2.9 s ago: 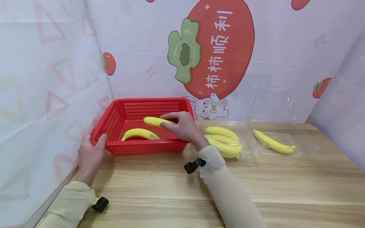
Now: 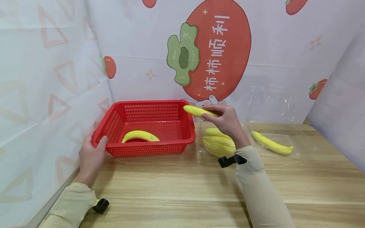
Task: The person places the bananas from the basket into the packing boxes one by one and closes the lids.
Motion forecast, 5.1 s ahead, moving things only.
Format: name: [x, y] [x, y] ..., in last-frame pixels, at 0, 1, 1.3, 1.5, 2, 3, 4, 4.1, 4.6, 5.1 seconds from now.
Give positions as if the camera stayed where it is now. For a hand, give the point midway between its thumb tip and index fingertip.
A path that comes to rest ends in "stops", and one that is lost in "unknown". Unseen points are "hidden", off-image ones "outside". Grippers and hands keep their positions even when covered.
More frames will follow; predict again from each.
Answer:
yellow banana: [200, 113] [222, 113] [233, 114] [241, 114] [257, 116] [278, 117] [273, 136] stops
right hand: [202, 112] [225, 112] [236, 113] [245, 113] [263, 116] [285, 117] [276, 134] stops

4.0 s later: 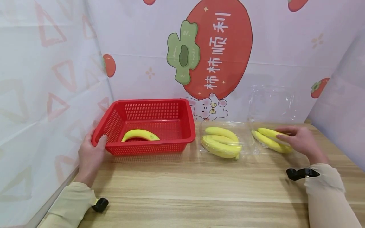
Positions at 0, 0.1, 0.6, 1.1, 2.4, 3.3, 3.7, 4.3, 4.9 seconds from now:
right hand: [277, 133] [277, 134] [276, 137] [276, 135] [275, 127] [273, 126] [272, 125] [269, 123] [264, 120]

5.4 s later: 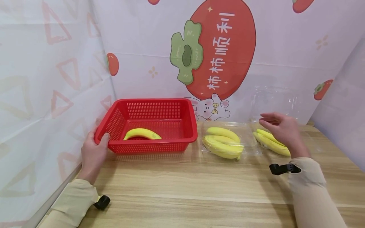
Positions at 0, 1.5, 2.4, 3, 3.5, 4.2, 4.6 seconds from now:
right hand: [261, 119] [231, 111] [205, 110] [190, 109] [176, 110] [156, 115] [146, 121]

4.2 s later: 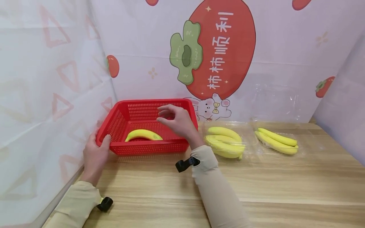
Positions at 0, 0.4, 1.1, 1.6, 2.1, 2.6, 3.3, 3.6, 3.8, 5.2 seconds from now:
yellow banana with a green tip: [144, 133] [144, 133] [144, 133] [144, 133] [142, 134] [143, 134] [145, 137] [145, 137] [144, 135] [151, 112]
right hand: [156, 115] [146, 122] [147, 127] [146, 131] [148, 137] [152, 141] [155, 141] [153, 141] [150, 139] [164, 111]

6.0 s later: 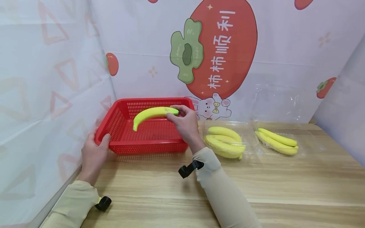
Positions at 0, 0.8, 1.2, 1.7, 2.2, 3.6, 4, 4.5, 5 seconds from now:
yellow banana with a green tip: [154, 111] [160, 109] [162, 110] [171, 109] [184, 107] [237, 110] [256, 109] [275, 113] [291, 114]
right hand: [168, 110] [173, 107] [175, 108] [185, 107] [198, 105] [251, 111] [272, 110] [292, 114] [309, 115]

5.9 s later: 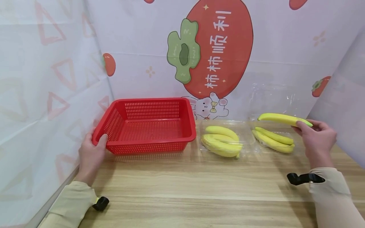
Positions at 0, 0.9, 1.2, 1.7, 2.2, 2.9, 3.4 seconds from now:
yellow banana with a green tip: [285, 119] [277, 127] [276, 127] [275, 128] stops
right hand: [300, 120] [293, 130] [292, 131] [291, 133] [295, 126] stops

